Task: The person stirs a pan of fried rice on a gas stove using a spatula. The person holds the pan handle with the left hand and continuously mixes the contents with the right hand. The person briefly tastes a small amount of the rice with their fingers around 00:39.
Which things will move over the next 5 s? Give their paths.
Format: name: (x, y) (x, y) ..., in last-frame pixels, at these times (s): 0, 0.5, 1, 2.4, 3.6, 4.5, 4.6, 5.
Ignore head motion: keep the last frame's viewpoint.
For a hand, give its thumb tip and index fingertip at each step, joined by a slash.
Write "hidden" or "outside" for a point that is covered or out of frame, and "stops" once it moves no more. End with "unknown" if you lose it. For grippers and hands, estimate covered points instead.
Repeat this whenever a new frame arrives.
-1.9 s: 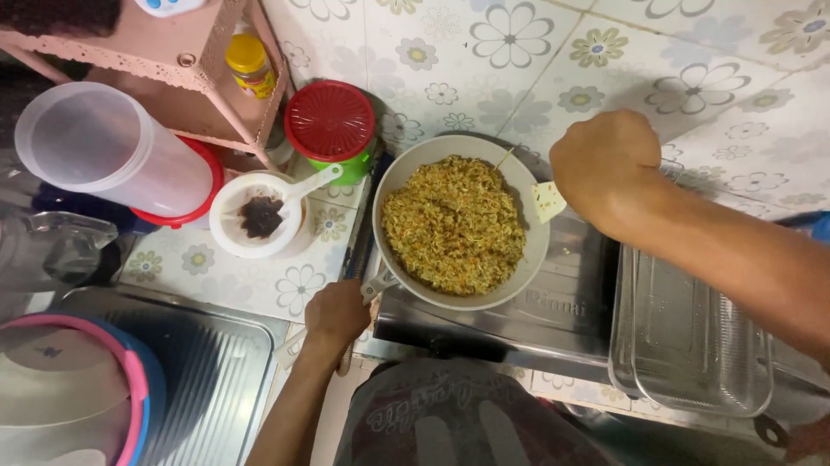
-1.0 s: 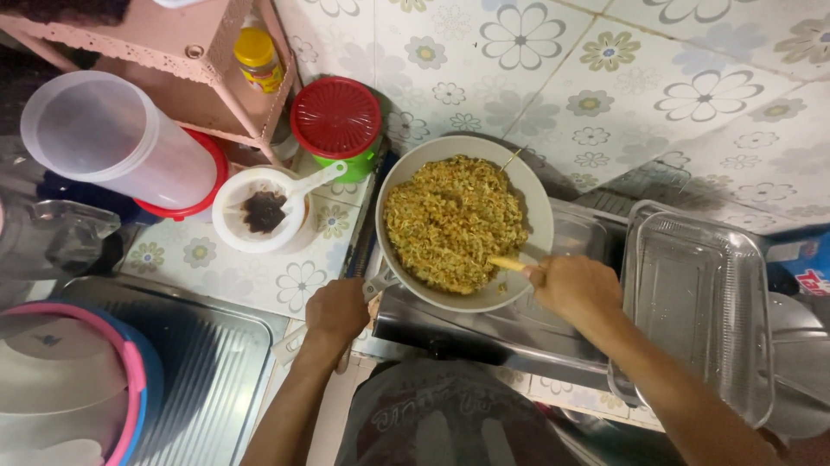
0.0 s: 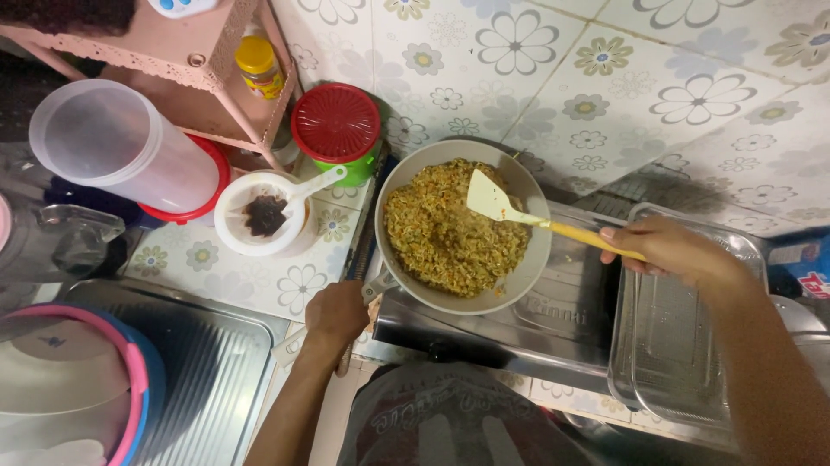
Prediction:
white spatula with yellow wooden handle: (555, 227) (531, 238) (581, 257) (538, 265) (432, 281) (472, 274) (480, 279) (520, 290)
left hand: (354, 312)/(362, 309) (353, 310)/(359, 310) (353, 311)/(359, 308) (357, 313)/(361, 307) (371, 305)/(363, 302) (356, 312)/(363, 309) stops
right hand: (602, 231)/(603, 265) (580, 253)/(579, 255) (618, 236)/(667, 237) (587, 282)/(580, 309) (450, 300)/(450, 313) (495, 301)/(475, 303) (509, 309)/(486, 310) (556, 337)/(527, 336)

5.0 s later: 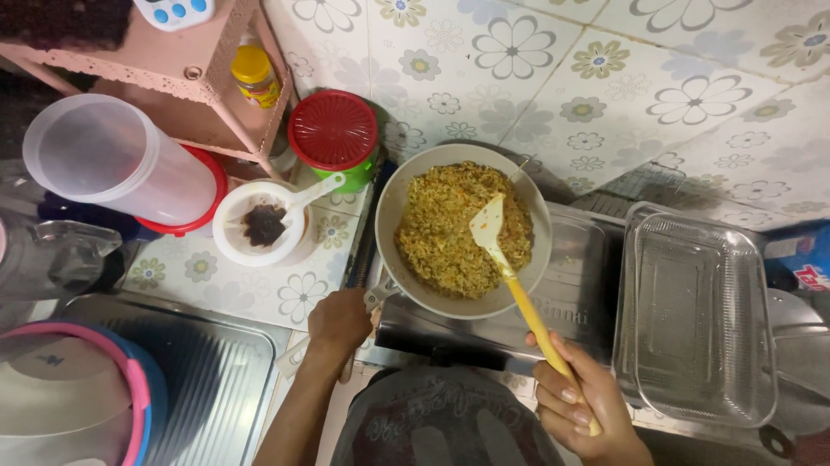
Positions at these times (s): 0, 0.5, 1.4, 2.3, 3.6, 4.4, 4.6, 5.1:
white spatula with yellow wooden handle: (519, 294) (416, 280) (501, 269) (524, 285) (550, 258) (510, 236) (498, 253) (500, 280)
right hand: (557, 340)/(527, 341) (433, 297)/(417, 310) (537, 314)/(519, 317) (555, 337)/(551, 323) (581, 308)/(591, 279) (536, 283)/(534, 262) (526, 307)/(520, 274) (536, 342)/(523, 310)

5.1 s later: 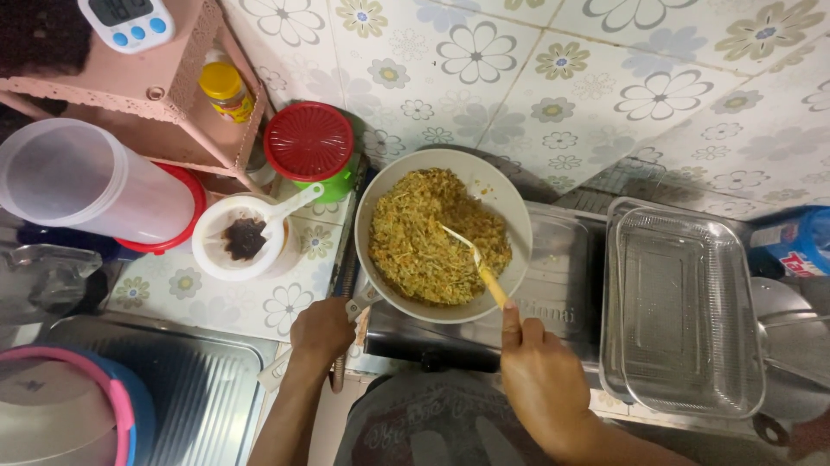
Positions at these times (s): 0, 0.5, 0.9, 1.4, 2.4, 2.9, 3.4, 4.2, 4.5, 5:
white spatula with yellow wooden handle: (488, 278) (536, 242) (521, 216) (509, 243) (461, 188) (498, 233) (544, 237) (515, 242) (545, 246) (495, 253)
right hand: (525, 338)/(511, 307) (579, 298)/(573, 264) (555, 239)/(555, 241) (542, 279)/(546, 279) (503, 196)/(512, 197) (567, 253)/(542, 250) (591, 255)/(594, 268) (564, 252)/(562, 264) (587, 256)/(578, 278) (529, 286)/(534, 270)

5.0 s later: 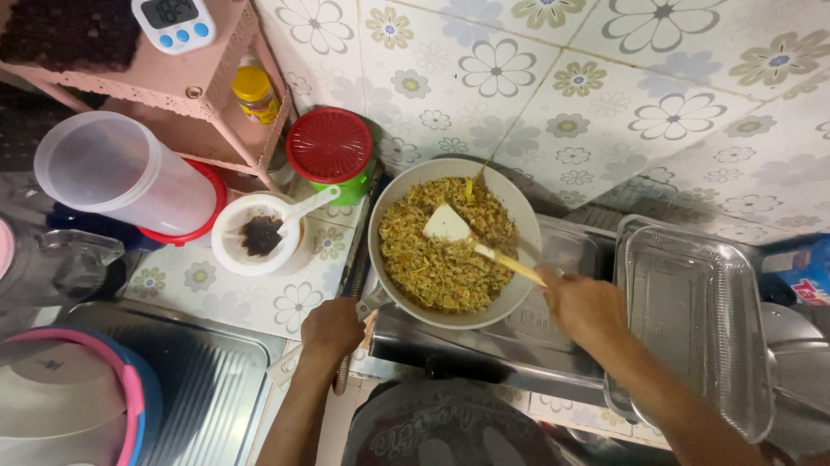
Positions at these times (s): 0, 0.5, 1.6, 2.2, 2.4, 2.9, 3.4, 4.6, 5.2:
white spatula with yellow wooden handle: (504, 260) (569, 228) (510, 259) (554, 249) (553, 246) (560, 246) (547, 250) (539, 240) (501, 229)
left hand: (352, 328)/(355, 325) (352, 328)/(355, 324) (362, 323)/(352, 316) (343, 319)/(339, 314) (335, 318)/(336, 319) (331, 320)/(333, 319) (343, 319)/(331, 322) (336, 318)/(341, 318) (338, 320)/(342, 319)
right hand: (537, 294)/(542, 278) (629, 243)/(619, 243) (544, 267)/(543, 265) (600, 267)/(590, 282) (608, 256)/(624, 290) (598, 230)/(640, 246) (577, 231)/(589, 226) (583, 243)/(580, 260) (540, 249)/(536, 235)

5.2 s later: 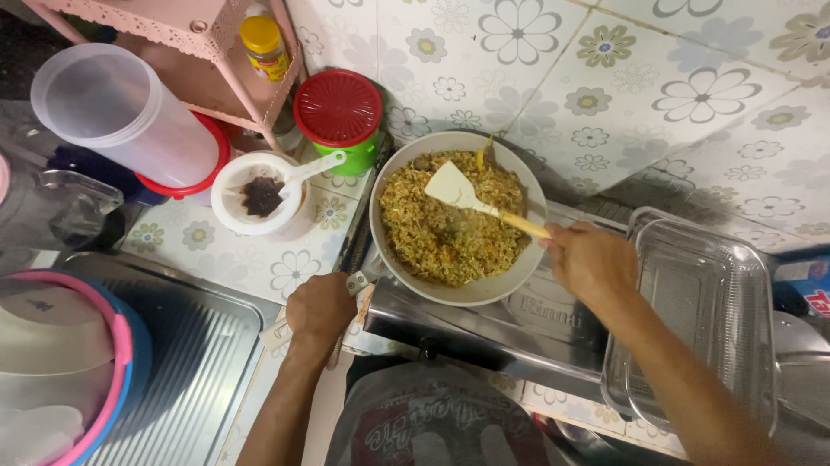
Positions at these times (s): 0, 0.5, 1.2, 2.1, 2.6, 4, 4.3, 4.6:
white spatula with yellow wooden handle: (511, 219) (556, 263) (474, 278) (570, 245) (541, 289) (449, 288) (435, 259) (454, 249)
right hand: (549, 242)/(546, 228) (608, 253)/(612, 267) (501, 316)/(517, 314) (623, 252)/(626, 287) (582, 280)/(605, 295) (487, 306)/(501, 331) (460, 287)/(475, 311) (488, 276)/(488, 304)

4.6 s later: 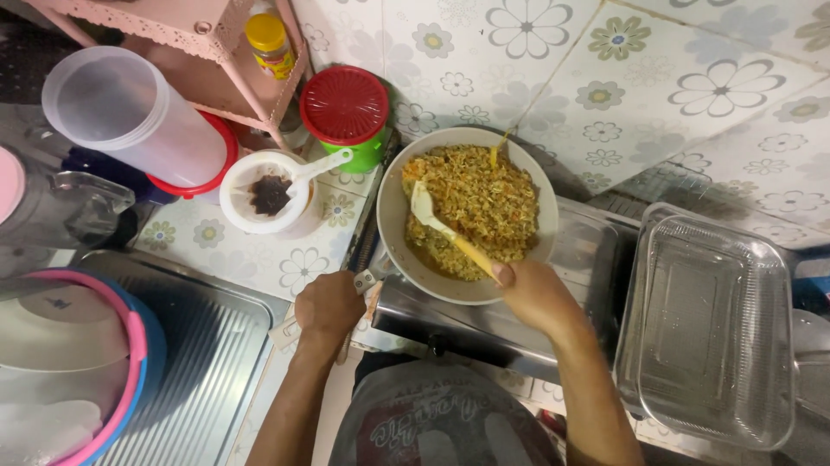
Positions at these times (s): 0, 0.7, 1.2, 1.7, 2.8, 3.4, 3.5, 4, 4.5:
white spatula with yellow wooden handle: (466, 246) (556, 269) (491, 285) (556, 252) (571, 217) (515, 237) (521, 242) (565, 183) (495, 177)
fried rice: (469, 211) (465, 213) (468, 213) (465, 212) (463, 216) (462, 219) (462, 218) (461, 218) (458, 223)
right hand: (500, 273)/(500, 302) (597, 305)/(594, 331) (522, 317)/(528, 337) (593, 283)/(599, 320) (601, 263)/(607, 266) (550, 287)/(549, 277) (558, 295)/(557, 286) (603, 208)/(600, 209) (533, 182)/(538, 191)

